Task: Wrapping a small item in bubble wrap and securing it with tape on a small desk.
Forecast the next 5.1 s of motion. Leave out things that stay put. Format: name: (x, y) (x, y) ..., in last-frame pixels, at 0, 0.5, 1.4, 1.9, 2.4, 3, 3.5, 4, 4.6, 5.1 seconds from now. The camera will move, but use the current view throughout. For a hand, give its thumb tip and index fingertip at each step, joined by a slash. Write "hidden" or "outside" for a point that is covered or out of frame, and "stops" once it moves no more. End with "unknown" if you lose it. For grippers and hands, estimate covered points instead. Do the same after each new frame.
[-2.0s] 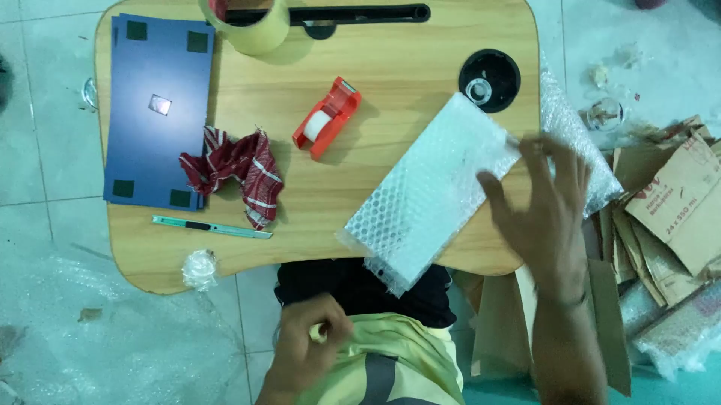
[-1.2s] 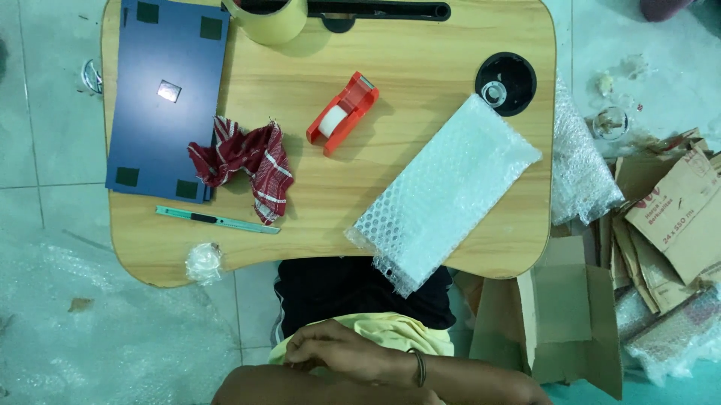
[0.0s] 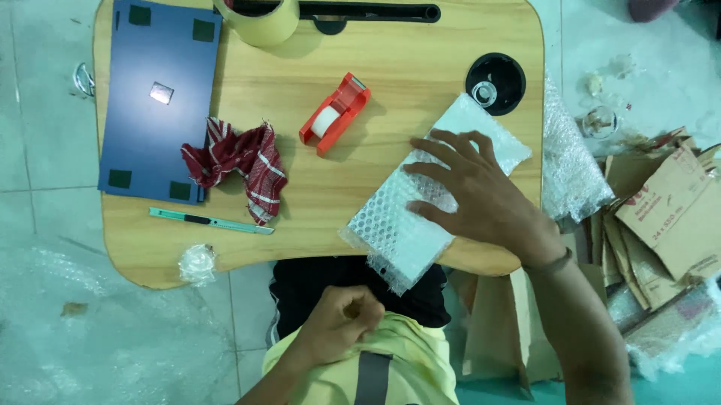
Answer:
bubble-wrapped flat package: (426, 197) (418, 215) (423, 233) (416, 228) (406, 223) stops
red tape dispenser: (336, 114) (336, 114) (336, 114) (336, 114) (336, 114) (327, 124) (335, 128) (341, 132) (345, 135) (347, 143)
left hand: (386, 317)/(376, 326) (401, 284)/(416, 278) (394, 197)/(377, 153) (397, 185)/(394, 164) (389, 177)/(370, 142) (326, 147)/(314, 106) (323, 140)/(329, 110) (327, 147)/(330, 113) (329, 146)/(340, 116) (333, 147)/(345, 122)
right hand: (413, 207)/(411, 172) (412, 214)/(420, 167) (445, 234)/(441, 230) (454, 223)/(468, 197) (449, 193)/(458, 188) (338, 114)/(341, 98) (351, 138)/(363, 133) (389, 134)/(399, 135) (393, 130)/(402, 132) (390, 129)/(405, 128)

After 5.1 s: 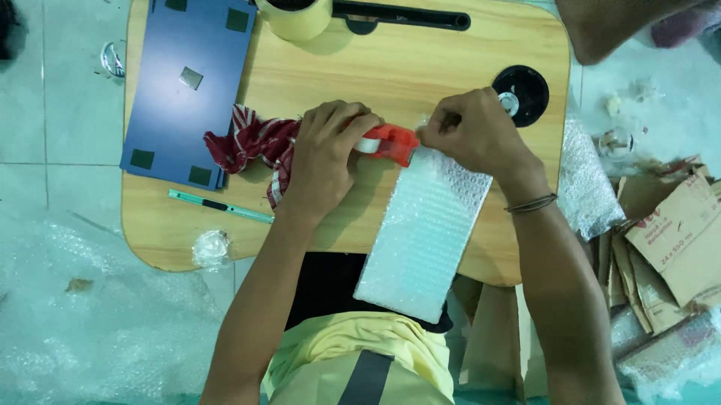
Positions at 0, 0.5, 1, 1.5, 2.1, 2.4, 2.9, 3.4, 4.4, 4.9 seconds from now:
bubble-wrapped flat package: (425, 225) (432, 224) (434, 223) (439, 226) (451, 234) (451, 234) (447, 230) (469, 236) (494, 270) (493, 270)
red tape dispenser: (383, 144) (381, 142) (375, 138) (373, 126) (381, 132) stops
left hand: (364, 148)/(379, 125) (361, 149)/(374, 123) (353, 150)/(366, 118) (380, 159)/(367, 93) (452, 188)/(459, 190) (413, 156)/(411, 159) (421, 149)/(419, 155) (446, 191)/(446, 183) (489, 195)/(492, 189) (468, 212)/(471, 206)
right hand: (421, 136)/(435, 136) (449, 125)/(453, 137) (454, 120)/(461, 140) (472, 134)/(472, 126) (481, 212)/(458, 199) (488, 154)/(499, 117) (461, 158)/(478, 143) (473, 168)/(490, 147) (485, 227)/(478, 217) (481, 226)/(480, 206)

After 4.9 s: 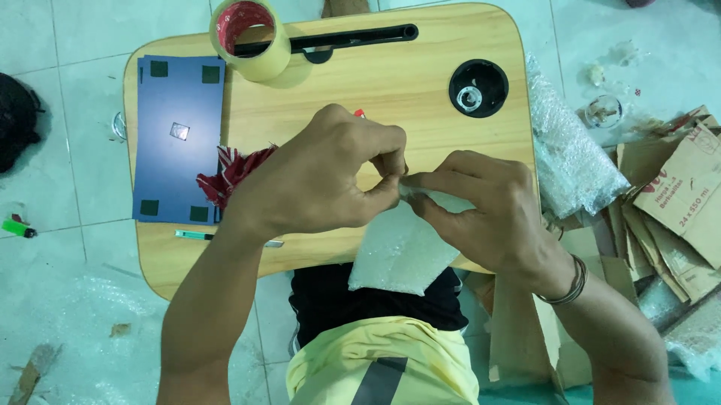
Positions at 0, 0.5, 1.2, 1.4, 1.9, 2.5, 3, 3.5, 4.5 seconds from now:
bubble-wrapped flat package: (408, 236) (404, 234) (401, 234) (405, 241) (399, 247) (398, 249) (395, 246) (401, 243) (402, 235)
left hand: (389, 189)/(389, 182) (394, 171)/(391, 163) (387, 173)/(388, 167) (381, 165)/(382, 157) (384, 205)/(377, 205) (378, 209)/(379, 203) (375, 193)/(378, 189) (353, 206)/(373, 194) (349, 190)/(371, 161)
right hand: (423, 202)/(413, 183) (419, 200)/(407, 195) (401, 204)/(403, 198) (401, 203)/(396, 194) (402, 203)/(402, 198) (408, 197)/(398, 183) (391, 178)/(391, 171) (393, 169)/(394, 165) (426, 174)/(437, 141)

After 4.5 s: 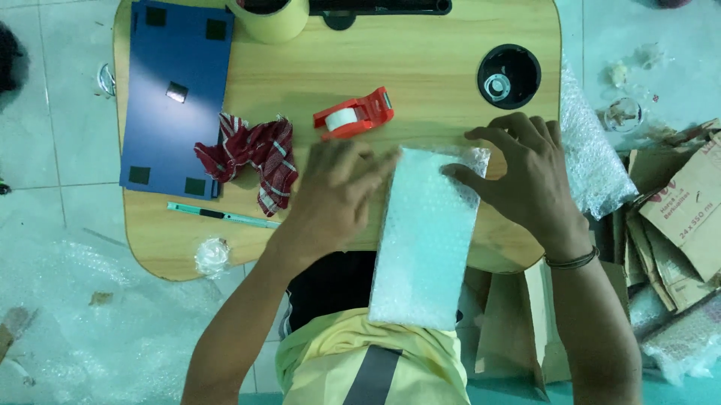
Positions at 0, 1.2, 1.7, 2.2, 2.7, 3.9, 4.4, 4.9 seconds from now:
red tape dispenser: (354, 115) (410, 170) (410, 183) (401, 182) (402, 182) (402, 188) stops
left hand: (373, 180)/(400, 151) (394, 182)/(405, 153) (374, 196)/(400, 158) (364, 189)/(393, 152) (372, 184)/(392, 156) (374, 184)/(393, 162) (382, 189)/(394, 163) (388, 193)/(396, 164)
right hand: (454, 169)/(469, 135) (425, 202)/(444, 192) (451, 217)/(468, 224) (446, 207)/(465, 211) (443, 207)/(450, 210) (441, 207)/(452, 215) stops

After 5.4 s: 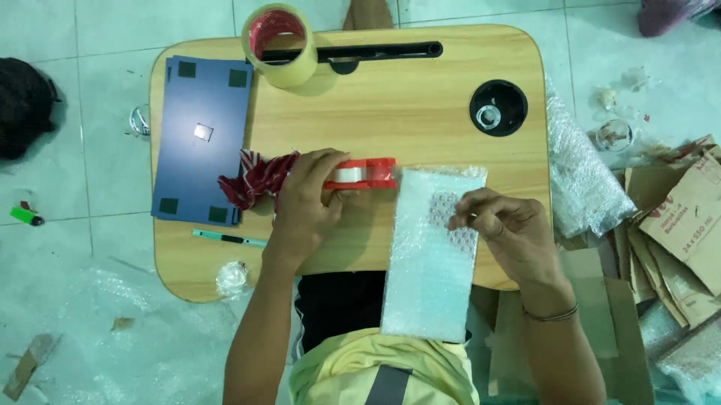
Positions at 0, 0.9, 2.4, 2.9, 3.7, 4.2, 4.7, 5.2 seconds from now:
bubble-wrapped flat package: (433, 252) (433, 252) (431, 254) (436, 256) (439, 262) stops
left hand: (351, 188)/(348, 157) (440, 238)/(456, 236) (420, 194)/(420, 190) (452, 186)/(452, 195) (456, 211)/(455, 210) (452, 221)/(455, 220) (449, 221)/(453, 220) (445, 219)/(449, 219)
right hand: (480, 217)/(477, 234) (451, 248)/(445, 245) (467, 207)/(467, 193) (465, 206)/(465, 196) (456, 221)/(462, 198) (450, 216)/(456, 200) (456, 215)/(459, 206) (457, 214)/(461, 193)

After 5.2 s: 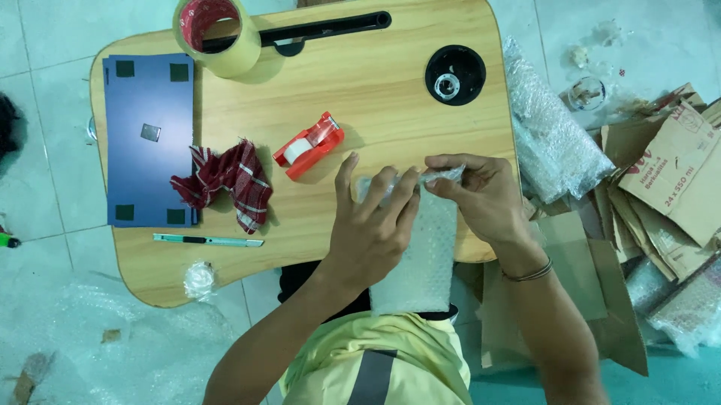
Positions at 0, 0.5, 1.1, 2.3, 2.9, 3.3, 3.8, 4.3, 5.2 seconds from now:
bubble-wrapped flat package: (415, 242) (418, 239) (416, 236) (411, 222) stops
red tape dispenser: (309, 145) (309, 145) (309, 145) (309, 145) (323, 146) (341, 144) (340, 137) (327, 138) (331, 148)
left hand: (409, 192)/(414, 192) (409, 211)/(411, 176) (411, 188)/(407, 177) (399, 176)/(376, 135) (332, 166)/(306, 122) (341, 157)/(340, 128) (336, 149)/(338, 127) (322, 149)/(319, 128) (329, 161)/(319, 134)
right hand: (428, 187)/(431, 165) (427, 181)/(440, 148) (431, 194)/(443, 158) (457, 152)/(465, 145) (447, 147)/(451, 118) (354, 157)/(358, 131) (354, 151)/(363, 146) (364, 151)/(367, 150) (379, 152)/(381, 147)

